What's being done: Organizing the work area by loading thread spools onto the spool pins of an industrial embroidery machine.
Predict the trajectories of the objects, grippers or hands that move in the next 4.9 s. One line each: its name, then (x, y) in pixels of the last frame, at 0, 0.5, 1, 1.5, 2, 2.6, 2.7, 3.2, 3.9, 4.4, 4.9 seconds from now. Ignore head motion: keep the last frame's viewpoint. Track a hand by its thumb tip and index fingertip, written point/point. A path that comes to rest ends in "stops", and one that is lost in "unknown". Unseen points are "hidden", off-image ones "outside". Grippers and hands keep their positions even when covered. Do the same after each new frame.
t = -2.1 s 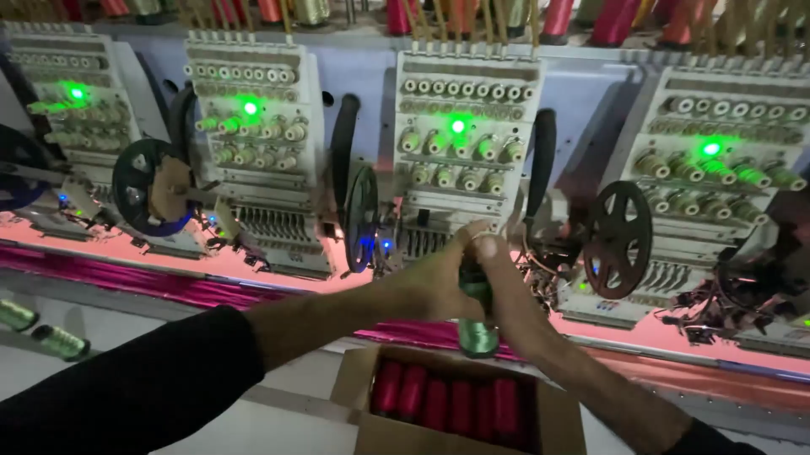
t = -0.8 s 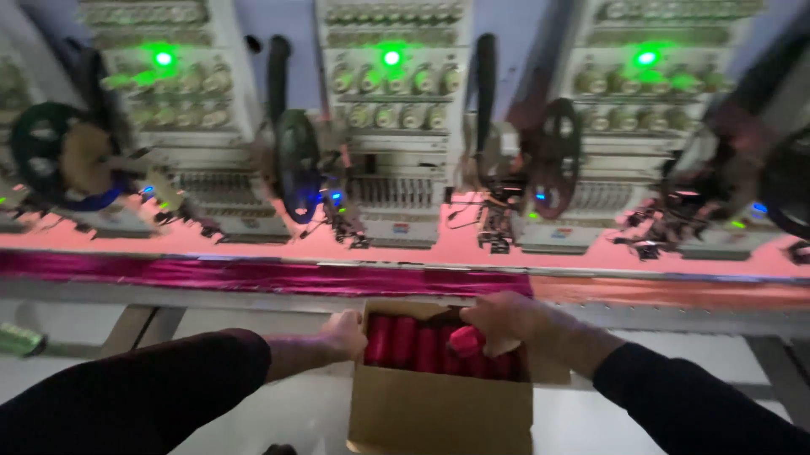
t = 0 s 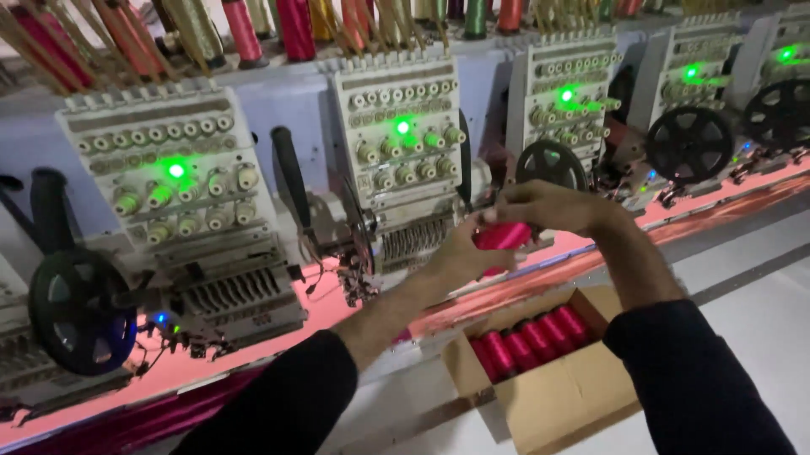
red thread spool: (504, 240) (532, 100) (484, 138) (383, 33) outside (373, 22) (384, 27) (419, 36) (475, 16) outside outside
green thread spool: (475, 18) (475, 18) (475, 18) (475, 18) (475, 18) (475, 18) (475, 18) outside (557, 20) (514, 59) (544, 67)
left hand: (530, 259)/(502, 209) (472, 169)/(486, 189) (493, 116)/(491, 153) (422, 38)/(408, 59) outside/(303, 31) (400, 40)/(421, 74) (417, 50)/(428, 75) (437, 89)/(417, 90) (473, 35)/(448, 39) (448, 31)/(452, 43) outside
right hand: (487, 210)/(490, 219) (565, 96)/(516, 117) (500, 135)/(487, 155) (434, 189)/(437, 203) (500, 193)/(515, 210) (505, 98)/(494, 88) (490, 66)/(480, 57) outside (569, 14)/outside (514, 70)/(509, 50) (557, 71)/(554, 54)

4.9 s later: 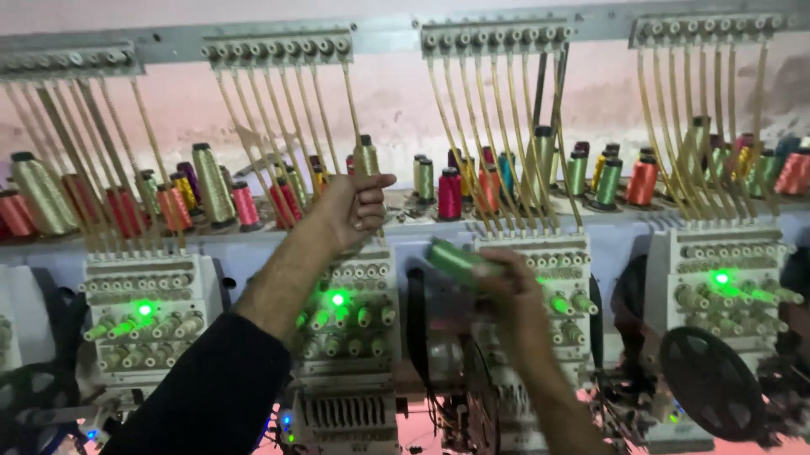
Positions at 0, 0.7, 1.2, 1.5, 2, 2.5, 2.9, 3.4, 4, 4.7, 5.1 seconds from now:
green thread spool: (458, 263) (424, 134) (397, 159) (409, 196) (484, 223) hidden hidden hidden hidden hidden (448, 402)
left hand: (380, 174)/(395, 178) (393, 164)/(394, 172) (409, 163)/(418, 164) (406, 165)/(416, 169) (380, 161)/(391, 166) (354, 142)/(361, 152) (366, 157)/(362, 179) (417, 156)/(414, 167) (434, 188)/(432, 183) (421, 318)/(408, 325) (415, 299)/(396, 307)
right hand: (477, 267)/(485, 248) (434, 143)/(470, 122) (424, 171)/(429, 141) (409, 212)/(408, 176) (507, 199)/(489, 214) (427, 299)/(434, 264) (372, 370)/(380, 378) (365, 382)/(386, 390) (372, 373)/(415, 393) (391, 376)/(423, 370) (364, 371)/(386, 373)

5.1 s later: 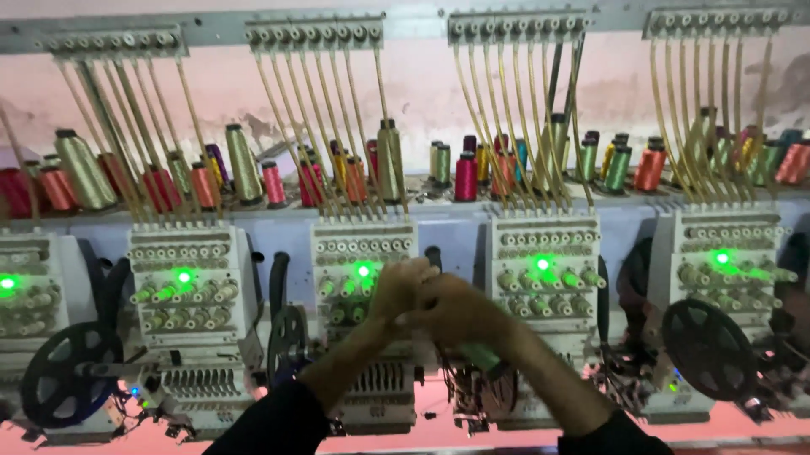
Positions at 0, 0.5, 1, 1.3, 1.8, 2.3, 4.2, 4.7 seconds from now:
green thread spool: (478, 353) (451, 259) (472, 266) (470, 271) (440, 352) outside hidden hidden
left hand: (441, 272)/(422, 279) (433, 249)/(414, 243) (339, 187)/(355, 219) (416, 275)/(418, 276) (467, 348)/(455, 308) outside unknown
right hand: (401, 328)/(418, 332) (420, 205)/(419, 216) (446, 216)/(440, 223) (445, 220)/(444, 230) (434, 260)/(427, 288) (409, 433)/(410, 433) unknown

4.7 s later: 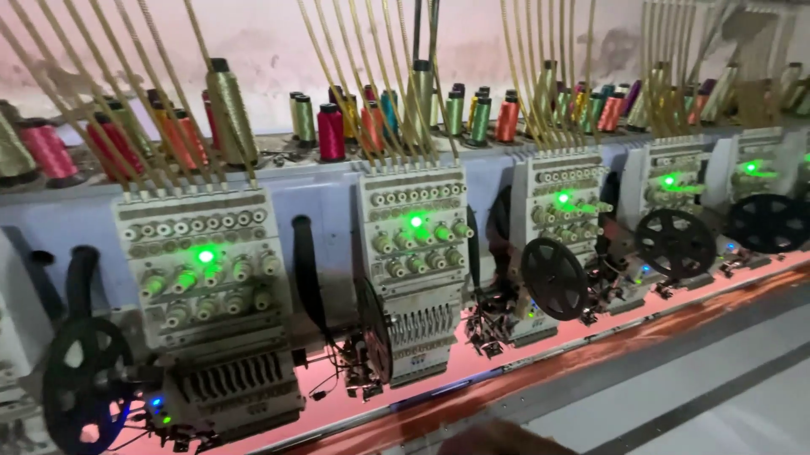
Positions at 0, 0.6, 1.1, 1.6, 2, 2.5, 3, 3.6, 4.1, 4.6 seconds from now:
red thread spool: hidden (548, 404) (545, 275) (552, 210) (529, 248) (467, 182) (418, 152) (459, 192) (434, 193) (469, 185)

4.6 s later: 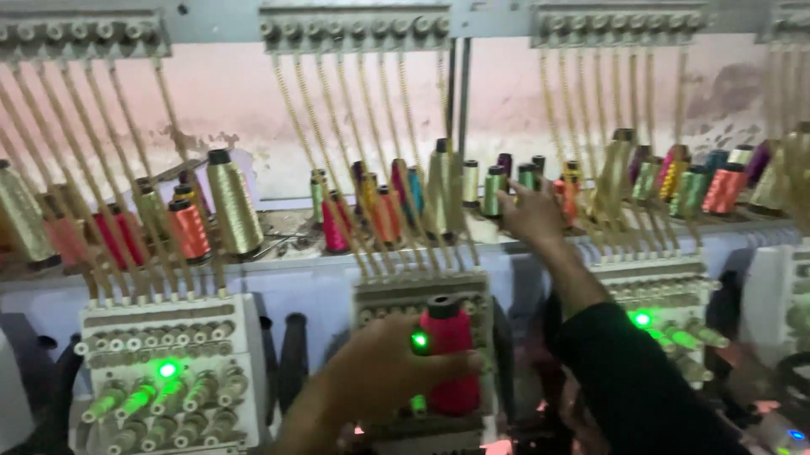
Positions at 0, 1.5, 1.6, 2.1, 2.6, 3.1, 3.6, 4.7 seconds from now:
red thread spool: (449, 356) (482, 202) stops
green thread spool: (525, 183) (541, 285) (553, 300) (623, 327) (661, 151) (496, 162) (575, 209) hidden
left hand: (476, 361)/(445, 369) (465, 232)/(459, 249) (490, 249)/(487, 266) (464, 207)/(482, 211) (457, 180)/(457, 189) (483, 189)/(490, 184) (442, 158)/(450, 165) (418, 206)/(421, 229)
right hand: (498, 193)/(508, 181) (520, 287)/(519, 266) (531, 306)/(524, 280) (610, 325)/(604, 280) (638, 166)/(673, 119) (500, 158)/(501, 151) (588, 179)/(581, 189) outside

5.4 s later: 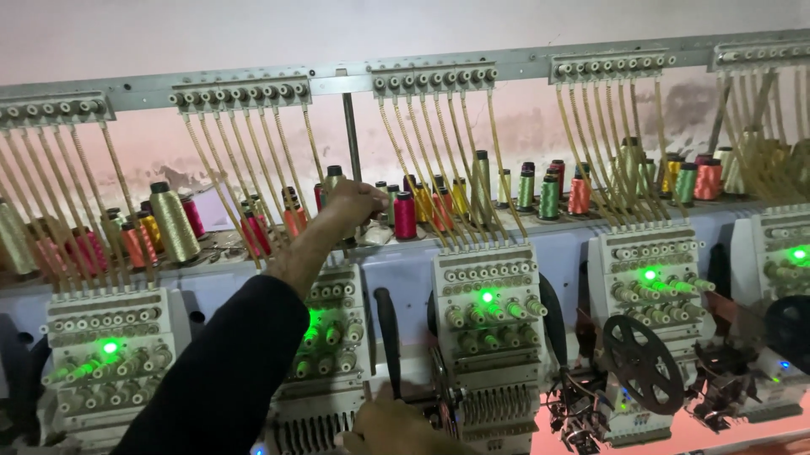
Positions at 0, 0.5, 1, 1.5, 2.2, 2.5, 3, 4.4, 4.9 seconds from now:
green thread spool: hidden hidden (424, 434) hidden hidden hidden outside hidden hidden
left hand: (384, 202)/(388, 203) (384, 191)/(389, 193) (391, 287)/(399, 319) (366, 337)/(365, 343) (397, 369)/(390, 364) outside outside unknown
right hand: (337, 438)/(365, 448) (333, 435)/(363, 452) (366, 376)/(372, 385) (353, 377)/(371, 406) (356, 450)/outside outside outside outside outside

